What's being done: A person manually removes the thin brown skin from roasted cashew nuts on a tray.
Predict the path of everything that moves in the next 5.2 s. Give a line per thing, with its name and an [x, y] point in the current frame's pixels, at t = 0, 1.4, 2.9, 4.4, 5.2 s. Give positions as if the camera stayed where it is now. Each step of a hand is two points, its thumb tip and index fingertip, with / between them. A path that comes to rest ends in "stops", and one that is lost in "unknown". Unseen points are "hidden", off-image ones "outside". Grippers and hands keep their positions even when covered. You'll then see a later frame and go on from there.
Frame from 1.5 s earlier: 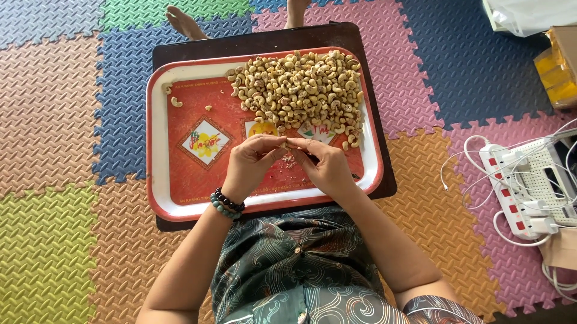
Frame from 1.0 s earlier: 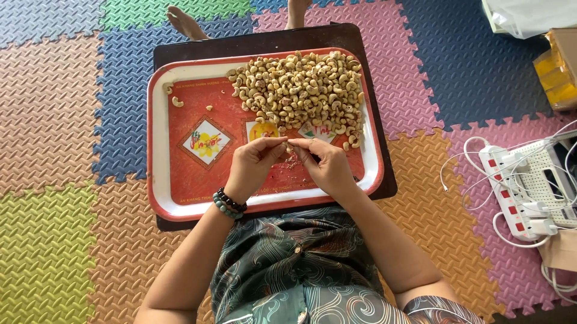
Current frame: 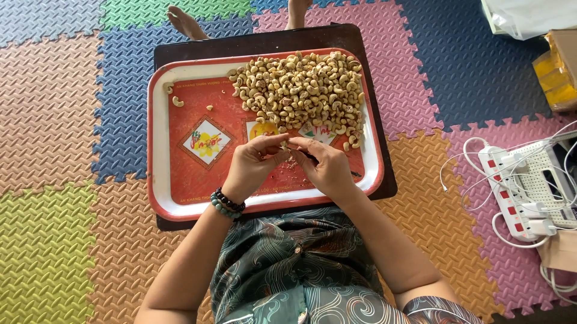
left hand: [288, 155]/[285, 134] [286, 148]/[288, 136] [289, 152]/[285, 137] [285, 151]/[286, 136] [282, 145]/[285, 128]

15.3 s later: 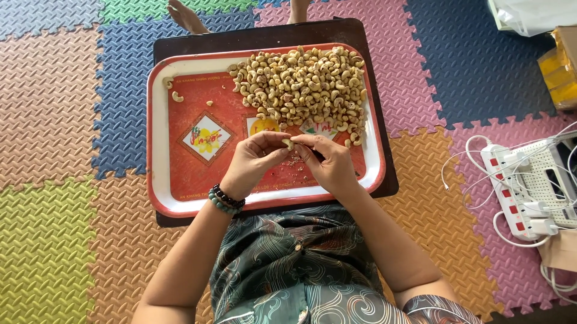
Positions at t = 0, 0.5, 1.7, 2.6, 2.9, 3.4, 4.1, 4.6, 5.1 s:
pale cashew nut: [288, 142] [289, 143] [283, 139] [283, 141] [282, 140] [282, 139] [287, 142] [275, 136] [233, 123]
left hand: [288, 150]/[287, 134] [286, 150]/[288, 133] [283, 145]/[282, 132] [284, 146]/[282, 136] [284, 145]/[283, 134] [285, 146]/[283, 132] [282, 147]/[284, 132] [266, 137]/[275, 121] [204, 93]/[205, 87]

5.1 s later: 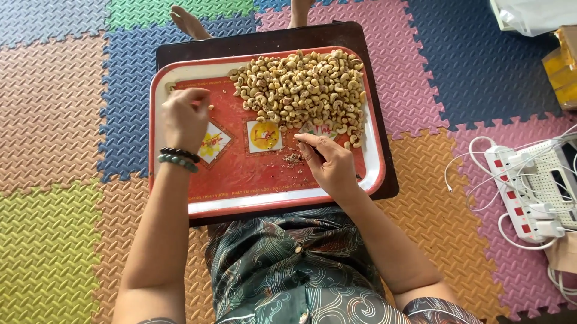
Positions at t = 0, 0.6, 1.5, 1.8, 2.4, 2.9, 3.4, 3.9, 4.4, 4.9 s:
pale cashew nut: [235, 126] [188, 112] stops
pale cashew nut: [237, 92] [255, 110] [286, 139] [285, 140] stops
left hand: [207, 97]/[208, 91] [236, 95]/[237, 79] [284, 144]/[285, 130] [283, 147]/[285, 133] [283, 147]/[284, 135] [283, 147]/[283, 136] [285, 149]/[287, 138] [283, 146]/[285, 134] [289, 152]/[289, 138] [288, 151]/[287, 136]

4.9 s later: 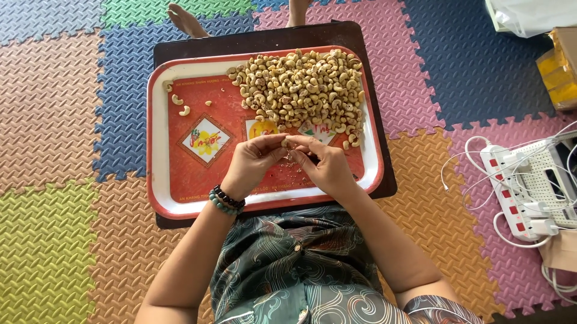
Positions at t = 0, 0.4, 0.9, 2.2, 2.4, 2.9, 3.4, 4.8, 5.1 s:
pale cashew nut: [285, 143] [285, 144] [286, 146] [286, 145] [285, 142] [282, 140] [287, 143] hidden [193, 105]
left hand: [286, 150]/[286, 135] [285, 150]/[286, 135] [288, 150]/[288, 139] [281, 148]/[284, 140] [286, 148]/[285, 139] [282, 145]/[281, 134] [282, 148]/[284, 137] [200, 95]/[199, 98] [247, 111]/[254, 108]
right hand: [292, 152]/[287, 138] [290, 152]/[286, 137] [294, 149]/[287, 144] [291, 150]/[287, 137] [294, 148]/[286, 138] [299, 143]/[292, 127] [292, 152]/[289, 136] stops

